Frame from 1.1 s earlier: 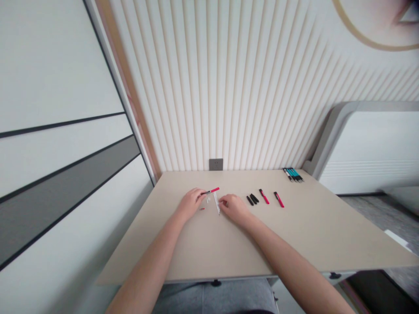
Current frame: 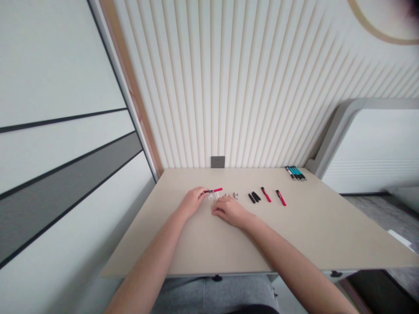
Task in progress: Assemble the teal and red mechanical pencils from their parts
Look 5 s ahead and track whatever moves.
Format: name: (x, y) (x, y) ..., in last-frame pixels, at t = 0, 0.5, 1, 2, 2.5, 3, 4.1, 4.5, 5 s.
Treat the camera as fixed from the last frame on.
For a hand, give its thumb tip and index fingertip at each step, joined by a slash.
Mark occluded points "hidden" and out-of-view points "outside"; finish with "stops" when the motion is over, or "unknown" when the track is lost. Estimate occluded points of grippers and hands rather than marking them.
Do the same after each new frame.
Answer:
right hand: (214, 213)/(215, 215) (219, 197)/(216, 196) (224, 192)/(221, 189) (219, 202)/(219, 205) (222, 196)/(220, 197) (225, 192)/(221, 190) (225, 192)/(221, 184) (226, 192)/(221, 185) (227, 191)/(224, 193)

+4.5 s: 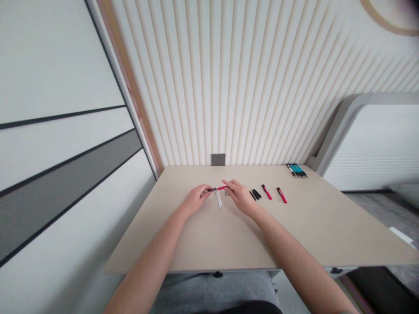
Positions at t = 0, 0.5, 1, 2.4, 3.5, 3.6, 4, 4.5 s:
red mechanical pencil barrel: (219, 188) (212, 181) (221, 190) stops
right hand: (227, 189)/(221, 182) (227, 189)/(225, 190) (219, 199)/(220, 184) (225, 191)/(223, 190) (227, 190)/(223, 190) stops

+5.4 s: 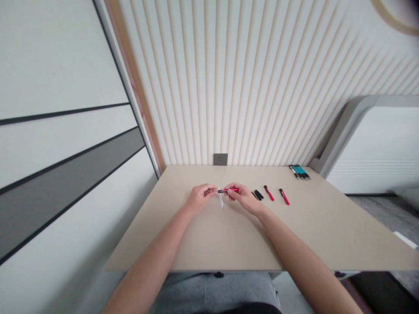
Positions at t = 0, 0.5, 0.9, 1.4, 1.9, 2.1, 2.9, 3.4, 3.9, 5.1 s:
right hand: (229, 191)/(226, 191) (229, 191)/(225, 191) (230, 189)/(225, 191) (230, 189)/(225, 190) (229, 189)/(225, 190) (229, 189)/(225, 191) (226, 192)/(222, 191) (230, 185)/(227, 185) (228, 190)/(227, 191) (232, 183)/(235, 181)

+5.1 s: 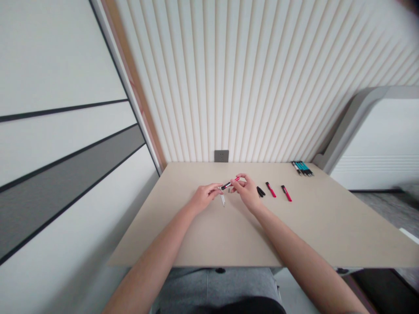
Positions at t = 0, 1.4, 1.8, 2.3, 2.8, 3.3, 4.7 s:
red mechanical pencil barrel: (230, 184) (214, 177) (214, 181) (213, 181) (216, 183) (224, 190) (230, 190)
thin white pencil lead tube: hidden (222, 193) (224, 192) (237, 181) (237, 186) (239, 192) (243, 194)
left hand: (220, 192)/(224, 187) (210, 182)/(211, 180) (211, 184)/(211, 184) (209, 184)/(210, 183) (211, 186)/(212, 185) (218, 192)/(219, 190) (218, 188)/(220, 188)
right hand: (233, 181)/(237, 179) (227, 199)/(226, 199) (233, 197)/(232, 200) (248, 184)/(248, 187) (248, 187)/(248, 190) (240, 193)/(236, 193) (240, 192)/(236, 195)

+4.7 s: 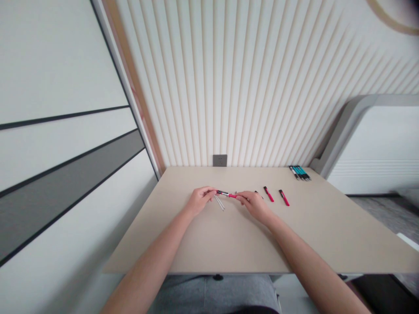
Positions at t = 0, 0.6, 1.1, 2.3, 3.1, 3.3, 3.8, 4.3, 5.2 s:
thin white pencil lead tube: (241, 199) (244, 194) (244, 187) (245, 189) (238, 208) (237, 210) stops
left hand: (216, 193)/(218, 192) (219, 196)/(219, 194) (223, 202)/(224, 201) (222, 198)/(223, 196) (220, 196)/(223, 195) (221, 197)/(224, 195) (221, 197)/(224, 196) (223, 200)/(225, 198) (223, 193)/(226, 194)
right hand: (238, 197)/(234, 199) (238, 195)/(236, 193) (241, 189)/(238, 193) (240, 190)/(237, 190) (232, 204)/(232, 205) (231, 208)/(231, 208) (232, 203)/(230, 200) (233, 198)/(230, 196) (233, 194)/(229, 194)

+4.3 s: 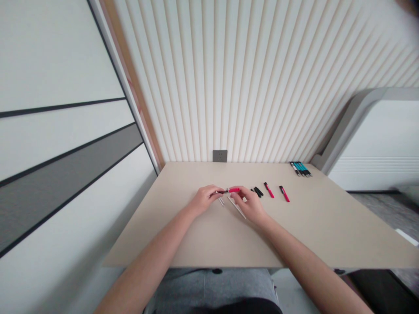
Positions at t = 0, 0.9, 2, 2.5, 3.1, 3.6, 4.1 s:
left hand: (223, 195)/(225, 193) (223, 189)/(226, 190) (225, 193)/(223, 186) (228, 196)/(223, 179) (226, 193)/(223, 182) (226, 194)/(226, 198) (223, 190)/(223, 190)
right hand: (233, 194)/(230, 192) (233, 190)/(229, 189) (229, 197)/(222, 192) (226, 199)/(221, 203) (226, 195)/(223, 197) (228, 195)/(225, 195) (232, 195)/(230, 188)

